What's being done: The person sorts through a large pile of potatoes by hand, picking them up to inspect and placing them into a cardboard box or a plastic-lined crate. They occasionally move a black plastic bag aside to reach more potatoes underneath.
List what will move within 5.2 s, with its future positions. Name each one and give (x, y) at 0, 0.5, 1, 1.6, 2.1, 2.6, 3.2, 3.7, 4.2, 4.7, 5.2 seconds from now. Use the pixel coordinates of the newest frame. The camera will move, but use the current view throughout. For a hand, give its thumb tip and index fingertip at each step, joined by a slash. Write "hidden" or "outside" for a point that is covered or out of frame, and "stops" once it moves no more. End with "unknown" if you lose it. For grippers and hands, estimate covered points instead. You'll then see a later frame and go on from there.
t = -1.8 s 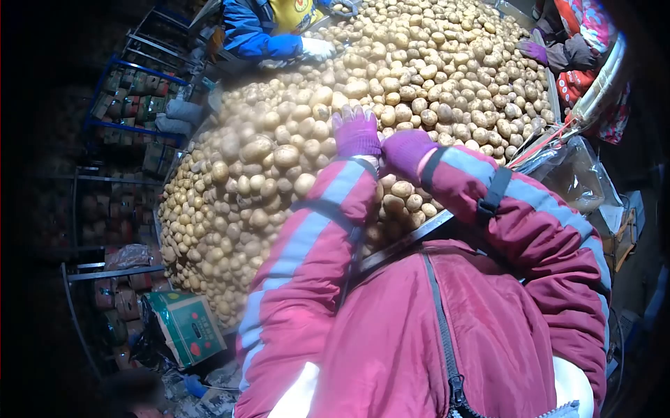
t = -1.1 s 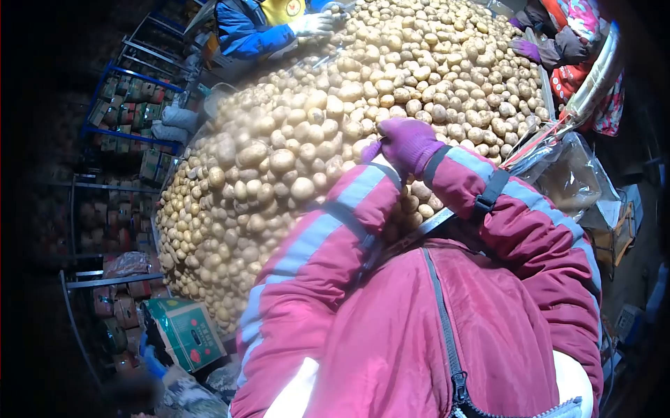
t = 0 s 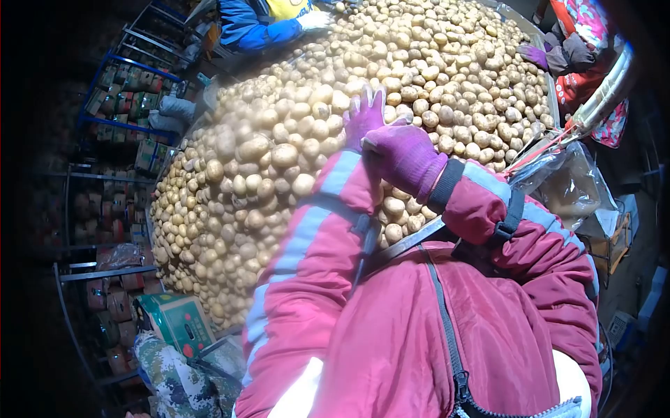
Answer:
smooth yellow potato: hidden hidden (321, 128) (298, 138) (390, 170) (536, 224) (494, 221) (483, 222) (472, 231) (470, 238) (462, 246)
left hand: (404, 118)/(381, 89) (414, 156)/(404, 127) (322, 153)/(318, 140) (309, 142)/(290, 126) (398, 182)/(388, 149) (429, 179)/(424, 184) (469, 127)/(498, 142) (474, 120)/(495, 130) (451, 121)/(483, 123) (448, 117)/(477, 123) (476, 133)/(481, 125)
right hand: (369, 156)/(374, 154) (370, 149)/(373, 146) (402, 183)/(399, 172) (369, 170)/(369, 153) (387, 146)/(379, 155) (545, 210)/(534, 206) (482, 209)/(480, 203) (480, 191)/(463, 206) (463, 206)/(450, 213) (458, 208)/(452, 221) (450, 221)/(443, 225)

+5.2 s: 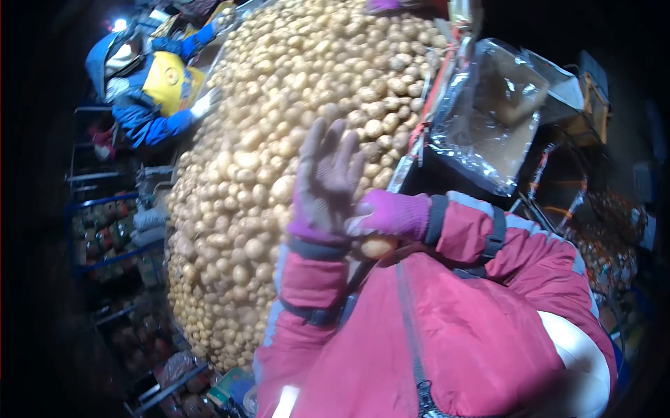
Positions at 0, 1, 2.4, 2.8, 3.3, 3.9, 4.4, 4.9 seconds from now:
large yellow potato: hidden hidden hidden hidden hidden (219, 206) (219, 206) (224, 222)
left hand: (305, 148)/(323, 124) (308, 198)/(307, 188) (298, 203)/(278, 186) (295, 192)/(282, 180) (289, 191)/(277, 176) (285, 197)/(281, 185) (297, 205)/(291, 193) (308, 205)/(298, 200)
right hand: (350, 232)/(353, 235) (547, 140)/(540, 137) (321, 212)/(317, 204) (340, 198)/(333, 192) (337, 201)/(332, 193) (354, 201)/(343, 198) (360, 188)/(353, 189) (265, 210)/(255, 176)

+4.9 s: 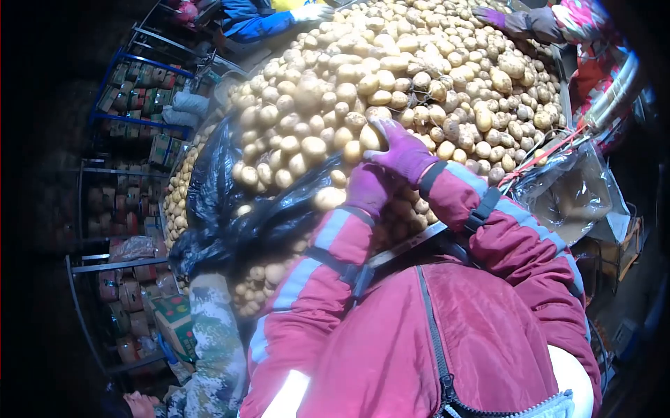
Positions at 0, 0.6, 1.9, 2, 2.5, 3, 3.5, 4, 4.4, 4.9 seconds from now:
large yellow potato: (373, 137) (392, 156) (467, 232) (479, 237) (563, 300) (563, 315) (559, 292) (555, 315) (516, 308) hidden
left hand: (399, 175)/(390, 164) (387, 179)/(384, 157) (436, 254)/(450, 228) (437, 249)/(449, 228) (388, 246)/(394, 236) (383, 240)/(391, 231) (388, 244)/(393, 235) (383, 238)/(397, 226) (385, 240)/(395, 225) (374, 253)/(380, 239)
right hand: (368, 154)/(376, 118) (426, 133)/(398, 155) (470, 210)/(453, 195) (487, 212)/(465, 205) (575, 293)/(565, 284) (578, 307)/(562, 299) (571, 283)/(558, 273) (566, 304)/(556, 301) (547, 300)/(543, 297) (365, 224)/(362, 194)

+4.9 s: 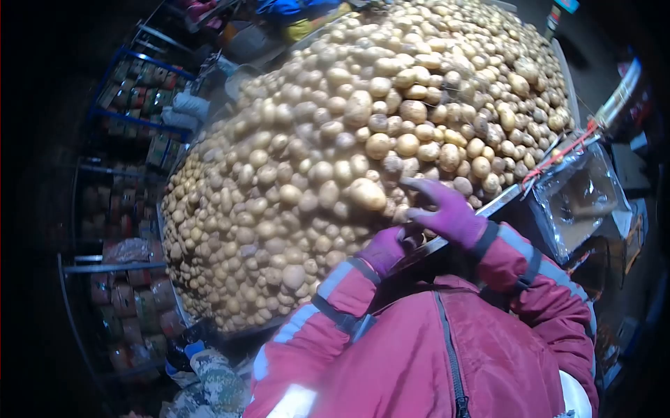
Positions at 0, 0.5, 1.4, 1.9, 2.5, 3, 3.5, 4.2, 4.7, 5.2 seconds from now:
large oblong potato: (367, 193) (369, 190) (438, 225) (426, 244) (473, 265) (557, 254) (583, 280) (586, 280) hidden hidden
round pale potato: hidden hidden (274, 164) (373, 207) (440, 239) (551, 230) (581, 267) (536, 306) hidden hidden
left hand: (412, 249)/(417, 235) (309, 218)/(307, 206) (282, 175)/(272, 157) (367, 219)/(369, 189) (459, 253)/(474, 219) (498, 216)/(502, 198) (443, 176)/(443, 164) (438, 172)/(437, 162) (447, 172)/(445, 161) (455, 166)/(449, 150)
right hand: (414, 214)/(410, 183) (376, 192)/(366, 174) (445, 216)/(428, 215) (428, 232)/(419, 233) (480, 239)/(463, 240) (575, 239)/(571, 229) (600, 272)/(593, 265) (597, 270)/(593, 270) (544, 162)/(540, 151) (496, 125)/(490, 116)

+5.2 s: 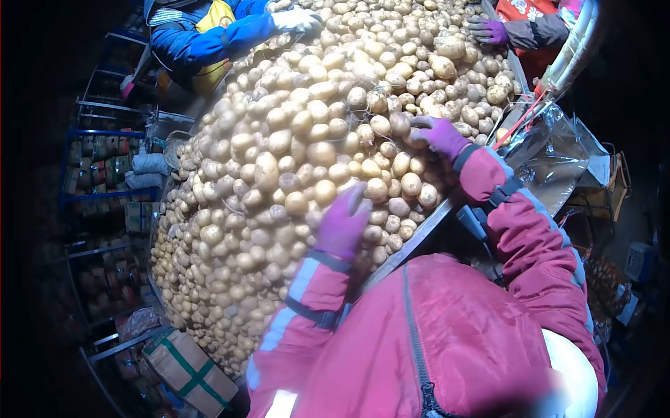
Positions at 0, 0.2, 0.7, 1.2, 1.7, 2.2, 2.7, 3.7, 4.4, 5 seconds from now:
blemished oblong potato: (417, 137) (444, 139) (461, 218) (527, 228) (510, 231) (485, 231) (496, 215) (478, 249) (578, 271) (571, 268)
yellow potato: (410, 184) (410, 184) (426, 195) (505, 201) (517, 197) stops
round yellow potato: hidden hidden hidden hidden (397, 170) (465, 203) (553, 168) stops
round pale potato: hidden hidden hidden hidden hidden hidden (357, 178) (465, 229) (585, 255) (579, 253)
left hand: (370, 207)/(364, 187) (396, 205)/(382, 178) (408, 204)/(398, 184) (429, 200)/(422, 181) (421, 180)/(418, 161) (397, 223)/(396, 204) (371, 203)/(362, 178) (461, 237)/(462, 213) (421, 211)/(423, 201) (434, 203)/(432, 193)
right hand: (415, 135)/(410, 123) (456, 125)/(439, 128) (457, 195)/(441, 188) (535, 205)/(523, 199) (518, 205)/(505, 198) (486, 204)/(475, 197) (502, 186)/(489, 182) (476, 226)/(462, 219) (594, 259)/(588, 254) (587, 254)/(578, 252)

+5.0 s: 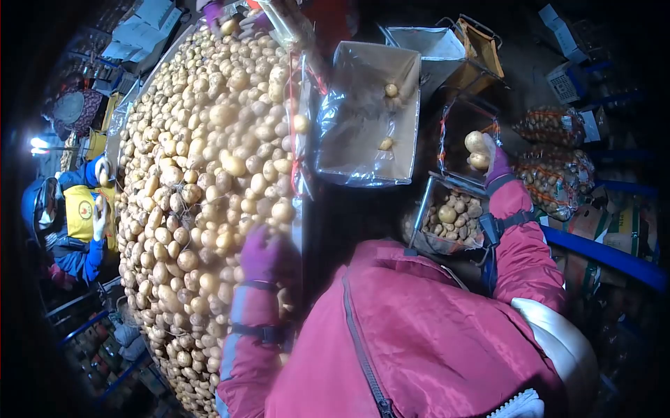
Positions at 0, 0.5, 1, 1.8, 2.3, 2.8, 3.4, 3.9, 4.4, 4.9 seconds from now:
small brownish potato: hidden hidden hidden hidden (192, 321) (230, 299) (274, 273) (322, 274) (429, 219) hidden
small dusty potato: hidden hidden hidden hidden hidden hidden (213, 305) (294, 262) (423, 203) hidden
left hand: (276, 235)/(270, 228) (270, 255)/(265, 241) (229, 297)/(228, 291) (228, 353)/(227, 348) (192, 319)/(182, 318) (219, 310)/(212, 296) (219, 310)/(203, 304) (305, 272)/(288, 257) (305, 273)/(297, 253) (247, 297)/(240, 282)
right hand: (483, 135)/(475, 140) (489, 133)/(489, 131) (277, 169)/(275, 169) (190, 346)/(194, 335) (214, 292)/(224, 301) (213, 291)/(228, 304) (265, 266)/(268, 272) (294, 268)/(293, 276) (426, 201)/(420, 209) (448, 191)/(445, 189)

